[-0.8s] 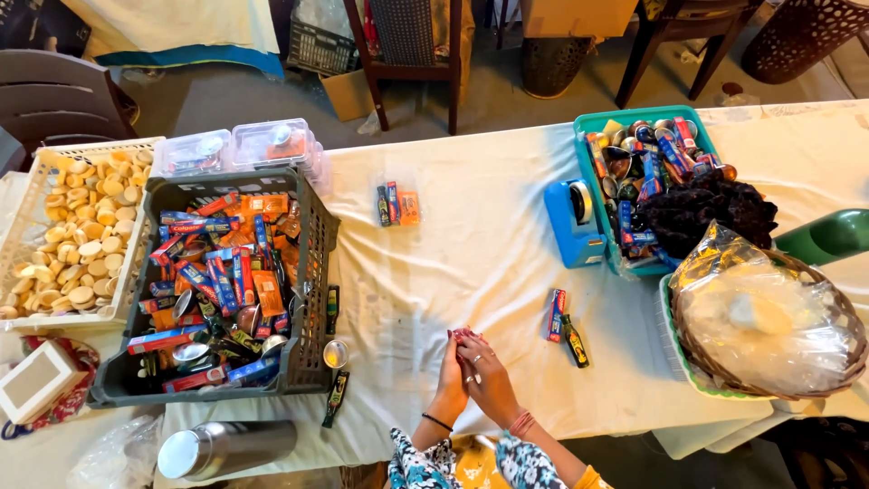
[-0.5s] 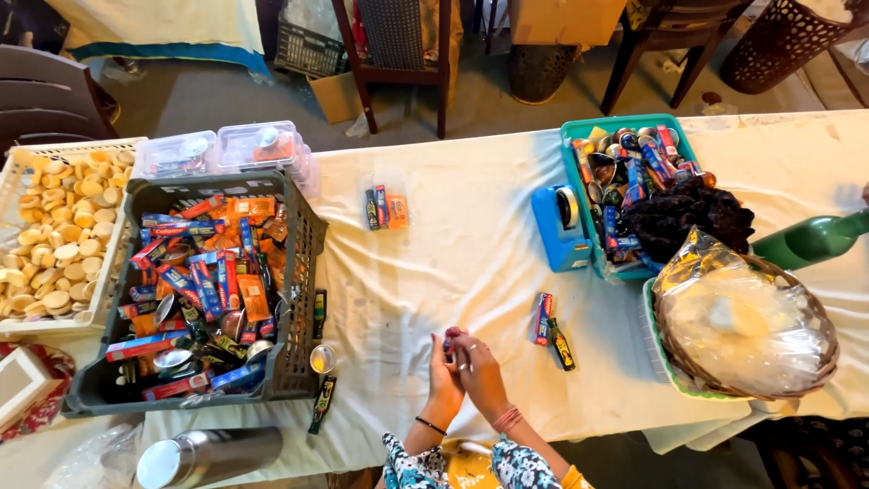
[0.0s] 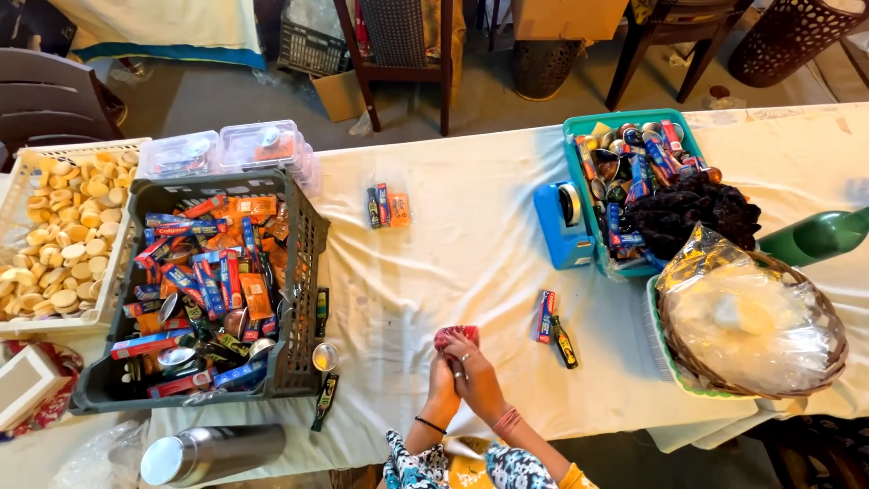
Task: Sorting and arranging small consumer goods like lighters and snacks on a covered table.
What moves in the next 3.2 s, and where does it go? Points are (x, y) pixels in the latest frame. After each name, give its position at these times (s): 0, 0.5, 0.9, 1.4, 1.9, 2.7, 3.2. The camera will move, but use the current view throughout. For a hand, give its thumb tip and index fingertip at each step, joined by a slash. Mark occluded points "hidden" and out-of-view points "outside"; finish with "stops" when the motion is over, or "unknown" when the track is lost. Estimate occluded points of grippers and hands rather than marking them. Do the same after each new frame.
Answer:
small red plastic-wrapped packet: (458, 337) (457, 335) (482, 335) (488, 340) (470, 349) (468, 346) (530, 321)
left hand: (442, 342)/(456, 340) (441, 341)/(446, 337) (454, 338)/(458, 328) (476, 361)/(467, 337) (456, 341)/(467, 345) (455, 343)/(471, 367) (476, 352)/(484, 363)
right hand: (456, 355)/(450, 343) (462, 345)/(458, 333) (488, 326)/(484, 323) (492, 335)/(492, 330) (476, 356)/(473, 344) (481, 366)/(478, 338) (541, 347)/(533, 316)

